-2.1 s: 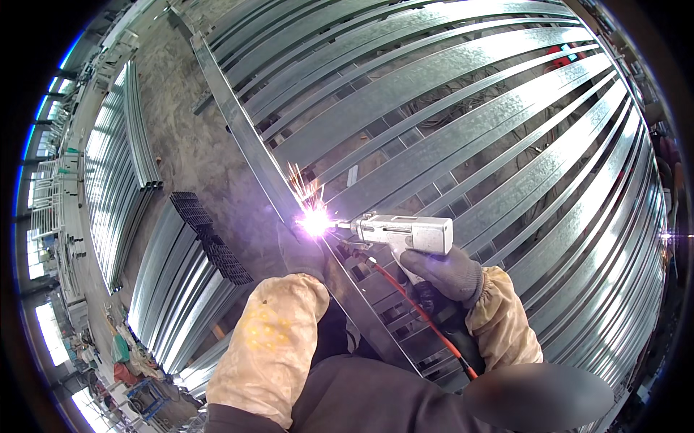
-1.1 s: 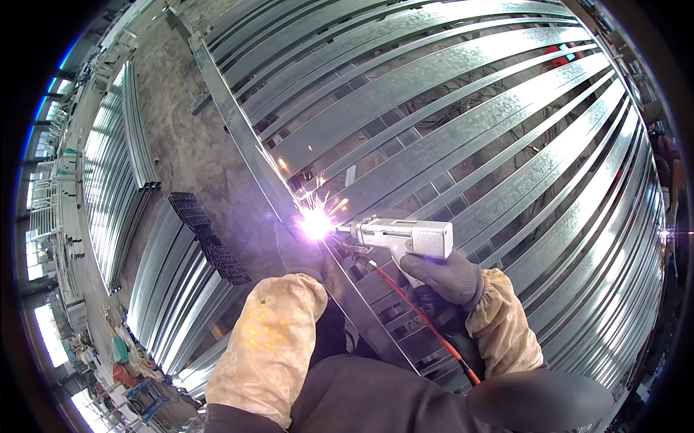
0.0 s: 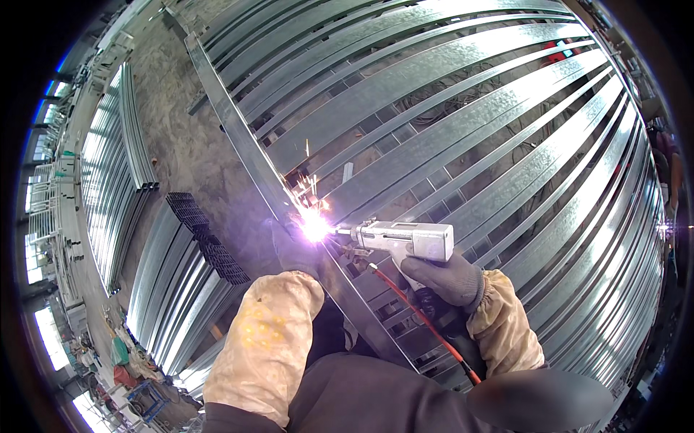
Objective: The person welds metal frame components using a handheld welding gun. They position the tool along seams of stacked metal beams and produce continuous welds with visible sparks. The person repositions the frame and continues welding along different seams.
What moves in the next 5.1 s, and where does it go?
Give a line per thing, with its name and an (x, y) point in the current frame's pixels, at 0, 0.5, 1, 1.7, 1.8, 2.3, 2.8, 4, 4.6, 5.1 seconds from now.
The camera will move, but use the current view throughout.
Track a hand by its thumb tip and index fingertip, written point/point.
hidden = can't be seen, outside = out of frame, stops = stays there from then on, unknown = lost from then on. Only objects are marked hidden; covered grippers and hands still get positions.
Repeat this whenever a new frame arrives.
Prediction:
silver handheld welding gun: (404, 240) (404, 244) (405, 247) (409, 252) (408, 253) (411, 256) (416, 260) (400, 236) stops
left hand: (284, 215)/(290, 218) (285, 215)/(292, 217) (294, 215)/(301, 217) (287, 216)/(295, 217) (288, 216)/(295, 217) (288, 215)/(295, 211) (287, 213)/(293, 214) (355, 275)/(357, 256) (352, 256)/(362, 259) (353, 256)/(361, 261)
right hand: (403, 265)/(391, 248) (405, 269)/(393, 251) (407, 271)/(396, 258) (409, 277)/(398, 260) (409, 277)/(399, 258) (412, 280)/(400, 261) (415, 283)/(402, 264) (400, 261)/(390, 245) (396, 263)/(386, 250) (393, 267)/(385, 250)

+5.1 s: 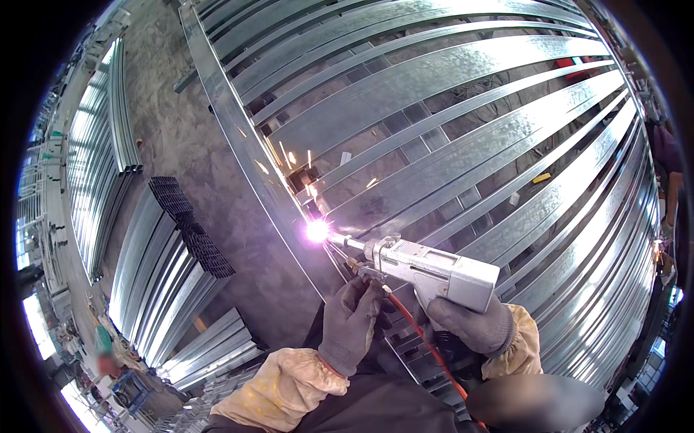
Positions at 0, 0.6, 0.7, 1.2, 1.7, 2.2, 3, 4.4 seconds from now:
silver handheld welding gun: (433, 272) (435, 275) (435, 275) (437, 277) (437, 281) (439, 285) (440, 288) (444, 295)
left hand: (374, 283)/(382, 289) (378, 287)/(384, 290) (378, 286)/(385, 290) (381, 290)/(387, 295) (382, 293)/(388, 296) (385, 294)/(391, 298) (386, 298)/(392, 302) (390, 305)/(395, 308)
right hand: (431, 309)/(417, 284) (433, 311)/(420, 299) (434, 312)/(421, 299) (436, 314)/(423, 303) (437, 318)/(423, 304) (437, 321)/(424, 298) (439, 325)/(428, 304) (444, 332)/(431, 305)

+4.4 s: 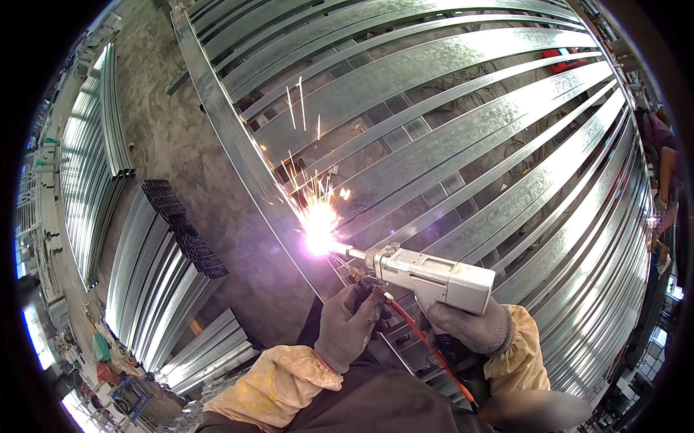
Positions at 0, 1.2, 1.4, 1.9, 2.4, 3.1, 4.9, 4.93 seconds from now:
silver handheld welding gun: (430, 278) (434, 284) (434, 285) (435, 287) (437, 290) (437, 290) (442, 301) (442, 301)
left hand: (378, 291)/(383, 294) (381, 296)/(387, 302) (383, 295)/(387, 305) (384, 298)/(389, 302) (386, 302)/(389, 308) (384, 302)/(389, 306) (388, 316)/(397, 319) (388, 316)/(396, 319)
right hand: (430, 312)/(417, 287) (434, 318)/(421, 292) (436, 319)/(423, 292) (436, 322)/(424, 296) (437, 324)/(424, 300) (440, 325)/(424, 296) (452, 329)/(435, 302) (452, 329)/(435, 304)

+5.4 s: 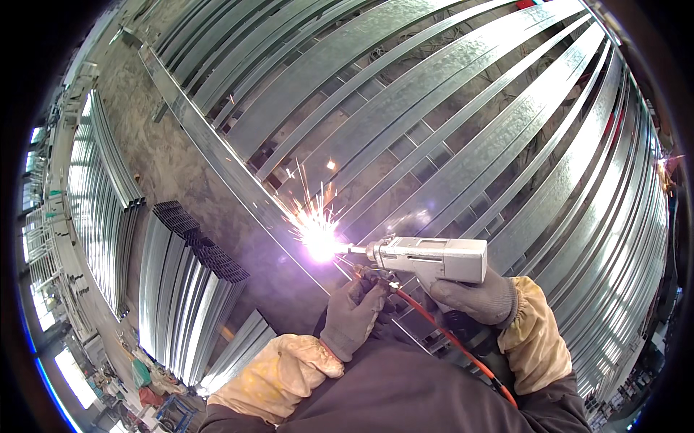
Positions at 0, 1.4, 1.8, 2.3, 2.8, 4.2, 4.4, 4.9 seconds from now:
silver handheld welding gun: (428, 260) (642, 378) (637, 361) (623, 332) (464, 279) (448, 275) stops
left hand: (380, 282)/(388, 289) (323, 285)/(319, 276) (330, 253)/(305, 242) (320, 260)/(288, 257) (315, 264)/(296, 256) (327, 268)/(302, 260) stops
right hand: (435, 287)/(419, 265) (625, 407)/(615, 395) unknown

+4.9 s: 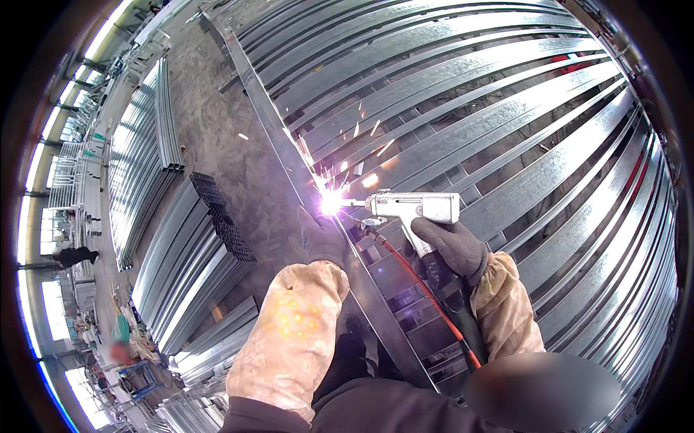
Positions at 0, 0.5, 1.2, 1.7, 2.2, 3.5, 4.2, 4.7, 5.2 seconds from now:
silver handheld welding gun: (413, 211) (413, 210) (412, 211) (413, 213) (414, 213) (417, 216) (421, 217) (429, 228) (439, 237)
left hand: (318, 214)/(300, 205) (320, 205)/(302, 201) (318, 202)/(300, 198) (320, 200)/(301, 197) (320, 198)/(301, 196) (321, 191)/(310, 189) (309, 185)/(325, 180) (314, 192)/(297, 191) (306, 197)/(286, 197)
right hand: (414, 222)/(403, 220) (416, 222)/(405, 220) (415, 227)/(405, 221) (417, 225)/(408, 225) (418, 225)/(408, 226) (421, 232)/(411, 233) (425, 230)/(418, 230) (435, 246)/(428, 234) (447, 255)/(437, 252)

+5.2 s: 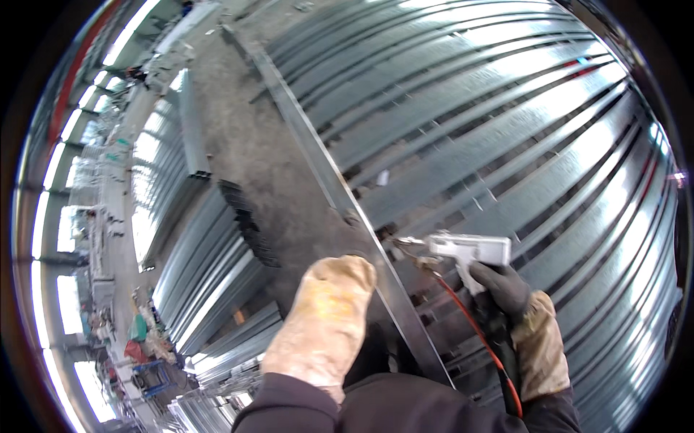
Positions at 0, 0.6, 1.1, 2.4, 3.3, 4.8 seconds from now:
silver handheld welding gun: (466, 251) (459, 251) (459, 251) (465, 261) (471, 274) (475, 283)
left hand: (343, 210)/(323, 209) (346, 206)/(332, 205) (348, 209)/(338, 207) (348, 205)/(334, 205) (349, 204)/(333, 204) (346, 208)/(340, 204)
right hand: (473, 267)/(464, 265) (465, 268)/(452, 259) (463, 269)/(451, 260) (468, 279)/(456, 268) (474, 291)/(463, 279) (477, 303)/(467, 286)

